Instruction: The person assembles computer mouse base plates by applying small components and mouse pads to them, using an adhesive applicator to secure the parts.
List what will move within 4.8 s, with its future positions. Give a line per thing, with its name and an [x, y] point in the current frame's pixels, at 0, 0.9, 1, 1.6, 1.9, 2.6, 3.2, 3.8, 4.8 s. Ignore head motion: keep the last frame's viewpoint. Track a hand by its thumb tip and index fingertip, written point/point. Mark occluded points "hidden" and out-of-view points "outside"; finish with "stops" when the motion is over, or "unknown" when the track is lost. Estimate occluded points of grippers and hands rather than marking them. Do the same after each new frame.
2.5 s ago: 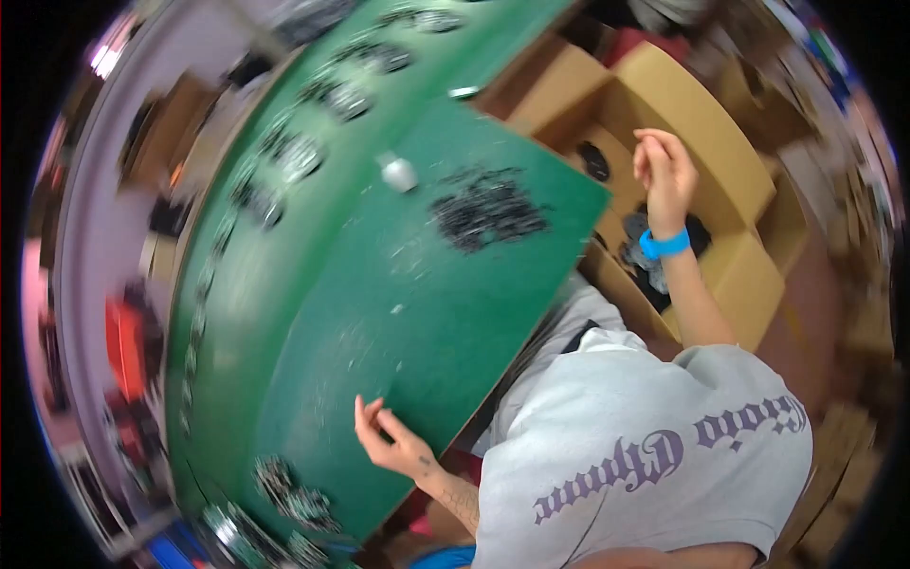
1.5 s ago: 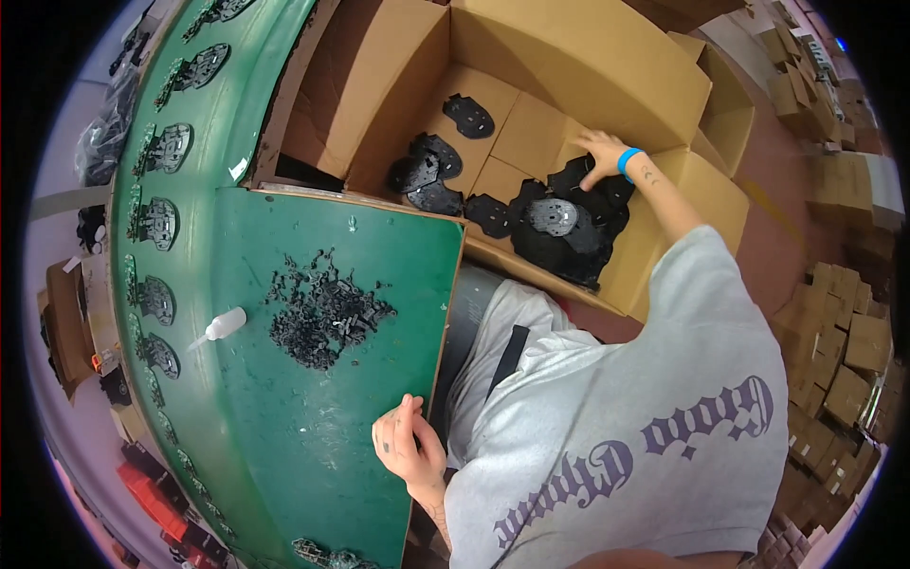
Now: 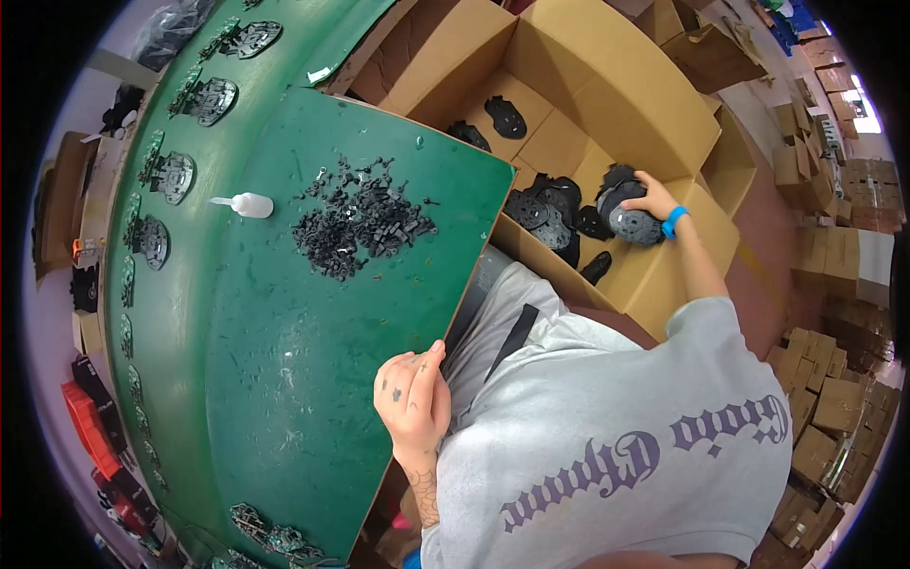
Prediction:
black mouse base plate: hidden [284, 505] [280, 491] [265, 483] stops
black mouse base plate: hidden [255, 466] [255, 466] [246, 438] [222, 445] [226, 436] stops
black mouse base plate: hidden hidden hidden [281, 376] [276, 350] [277, 335] [285, 348] [246, 373] [233, 396]
black mouse base plate: [628, 209] [294, 447] [291, 443] [230, 408] [211, 366] [215, 328] [225, 331] stops
black mouse base plate: hidden hidden hidden hidden [251, 476] [251, 476] [237, 475] [327, 523] [330, 493]
black mouse base plate: hidden hidden hidden [309, 416] [309, 416] [309, 416] [309, 416] [309, 416] [356, 404]
black mouse base plate: hidden hidden hidden [346, 426] [346, 426] [346, 426] [346, 426] [346, 426] [325, 342]
left hand: [430, 370]/[439, 343] [311, 512]/[287, 521] [311, 500]/[284, 503] [258, 424]/[228, 441] [229, 433]/[206, 435] [270, 411]/[236, 401] [272, 448]/[244, 444] [360, 502]/[341, 503] [403, 431]/[379, 418]
right hand: [621, 205]/[631, 172] [283, 443]/[245, 419] [277, 431]/[248, 409] [244, 402]/[219, 383] [220, 357]/[194, 328] [220, 313]/[195, 285] [312, 339]/[293, 313] [222, 361]/[218, 378] [293, 343]/[288, 325]

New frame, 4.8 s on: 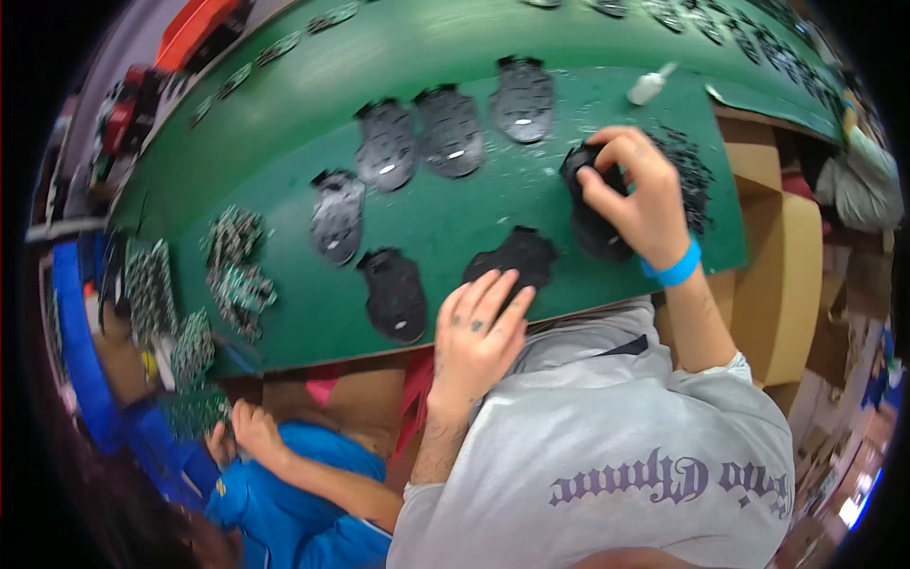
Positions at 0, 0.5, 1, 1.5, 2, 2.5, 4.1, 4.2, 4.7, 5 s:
black mouse base plate: [512, 263] [454, 248] [462, 265] [462, 265] [462, 265] [462, 265] [500, 240] stops
black mouse base plate: [597, 203] [546, 252] [546, 248] [550, 240] [550, 242] [552, 241] [567, 239] stops
left hand: [515, 322]/[528, 292] [506, 304]/[494, 262] [564, 320]/[580, 295] [563, 315]/[577, 288] [564, 317]/[575, 296] [557, 304]/[570, 291] [538, 309]/[536, 279] stops
right hand: [588, 174]/[607, 164] [637, 155]/[638, 146] [637, 137]/[636, 127] [590, 271]/[591, 260] [579, 276]/[583, 268] [634, 201]/[636, 195] [542, 254]/[536, 243] [544, 256]/[539, 246] [545, 263]/[544, 253] [545, 261]/[548, 255]

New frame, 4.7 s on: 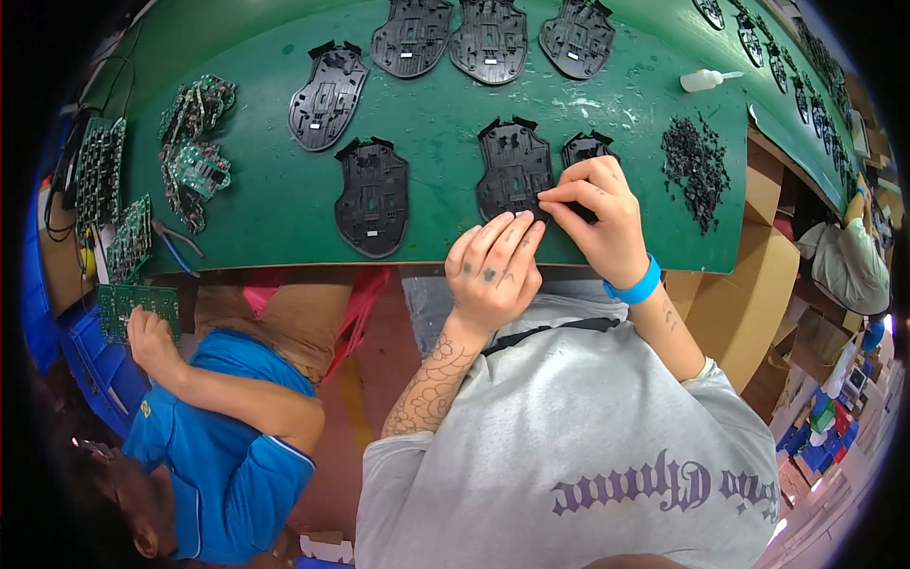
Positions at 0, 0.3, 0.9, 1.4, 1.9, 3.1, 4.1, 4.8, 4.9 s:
black mouse base plate: [371, 198] [371, 198] [374, 192] [435, 199] [441, 197] [437, 200] [443, 200] [470, 213] [470, 213]
left hand: [524, 256]/[535, 224] [521, 252]/[537, 224] [394, 249]/[380, 216] [462, 263]/[456, 235] [475, 260]/[473, 250] [455, 259]/[461, 236] [426, 253]/[446, 221] [552, 107]/[579, 77] [550, 108]/[578, 78]
right hand: [550, 205]/[553, 194] [551, 203]/[558, 197] [659, 151]/[666, 148] [541, 215]/[533, 202] [493, 232]/[485, 223] [584, 171]/[598, 165] [672, 135]/[669, 122] [609, 71]/[606, 63] [606, 71]/[604, 62]

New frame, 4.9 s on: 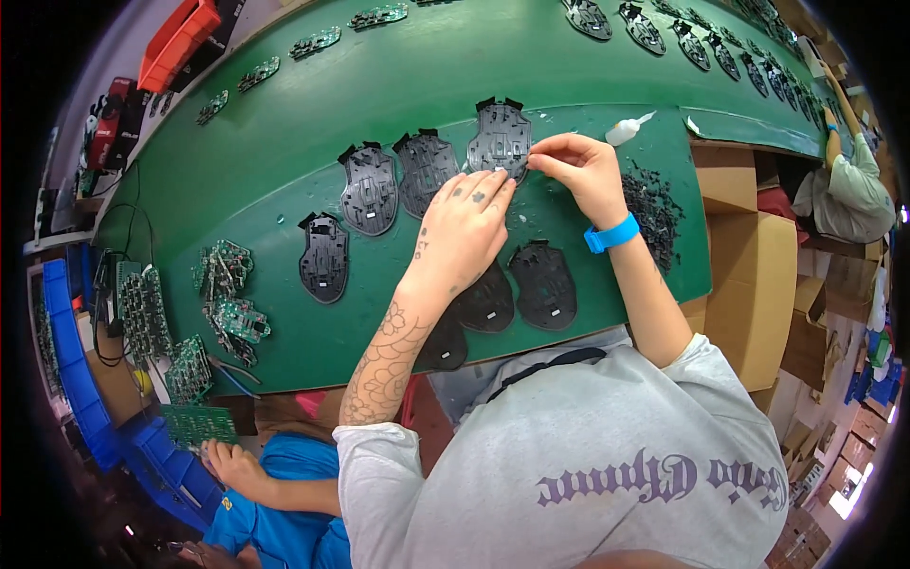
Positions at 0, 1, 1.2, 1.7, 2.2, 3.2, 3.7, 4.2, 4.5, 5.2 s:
left hand: [496, 216]/[510, 181] [494, 218]/[508, 182] [496, 219]/[512, 183] [499, 228]/[509, 187] [433, 228]/[424, 199] [455, 241]/[446, 212] [476, 242]/[462, 209] [475, 245]/[460, 210] [470, 246]/[457, 212] [465, 249]/[452, 214]
right hand: [534, 160]/[531, 152] [526, 166]/[529, 158] [521, 165]/[532, 151] [665, 166]/[666, 158] [639, 161]/[640, 156] [547, 203]/[535, 191] [467, 175]/[462, 168] [468, 180]/[466, 172] [459, 183]/[463, 174] [637, 163]/[636, 156]

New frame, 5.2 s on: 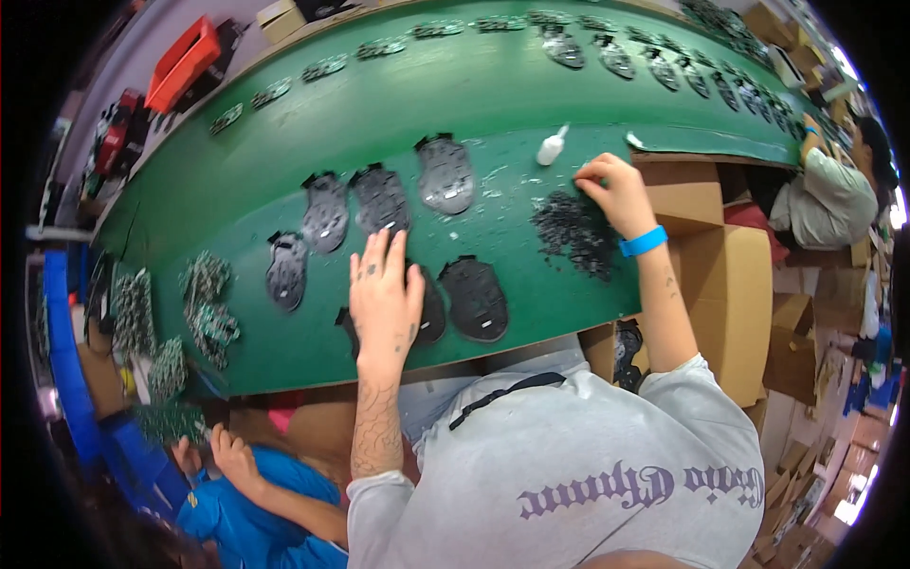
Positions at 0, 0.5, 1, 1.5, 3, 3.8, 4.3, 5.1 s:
white glue bottle: [550, 148] [550, 148] [550, 148] [550, 148] [550, 148] [550, 148] [550, 148] [570, 131]
left hand: [413, 264]/[402, 232] [355, 254]/[334, 236] [367, 259]/[355, 238] [368, 257]/[356, 236] [338, 316]/[331, 291] [340, 316]/[333, 290] [340, 314]/[332, 290] [324, 325]/[317, 299]
right hand: [584, 182]/[584, 176] [406, 202]/[403, 199] [373, 211]/[374, 207] [371, 207]/[375, 202] [342, 261]/[342, 254] [343, 266]/[344, 261] [339, 267]/[347, 254] [560, 139]/[580, 112]

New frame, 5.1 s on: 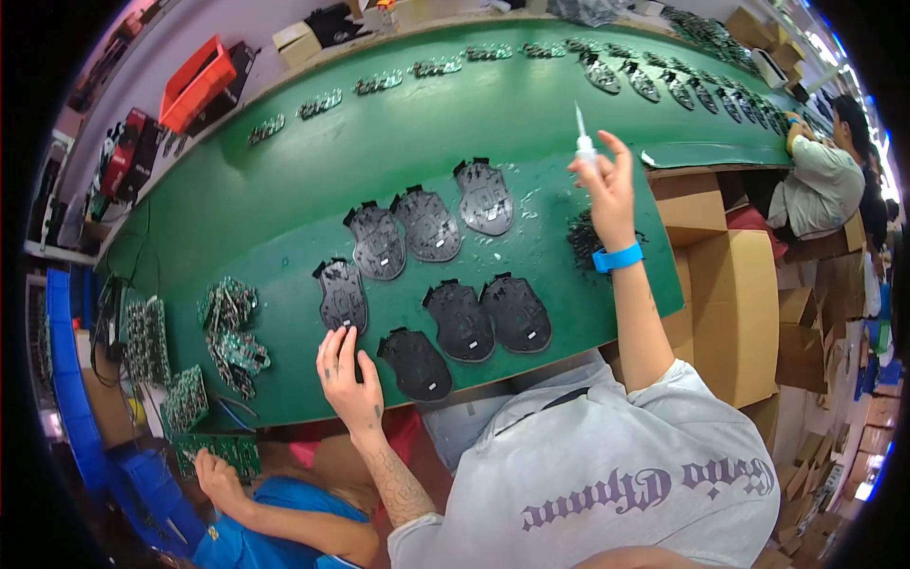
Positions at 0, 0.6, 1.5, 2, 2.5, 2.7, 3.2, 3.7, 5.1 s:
white glue bottle: [586, 154] [572, 182] [549, 190] [547, 188] [544, 186] [551, 183] [482, 194] [481, 193] [481, 187]
right hand: [581, 162]/[595, 135] [561, 157]/[558, 177] [520, 175]/[540, 195] [514, 174]/[539, 195] [512, 173]/[537, 195] [520, 166]/[540, 191] [447, 195]/[474, 208] [443, 196]/[473, 206] [445, 189]/[474, 200]

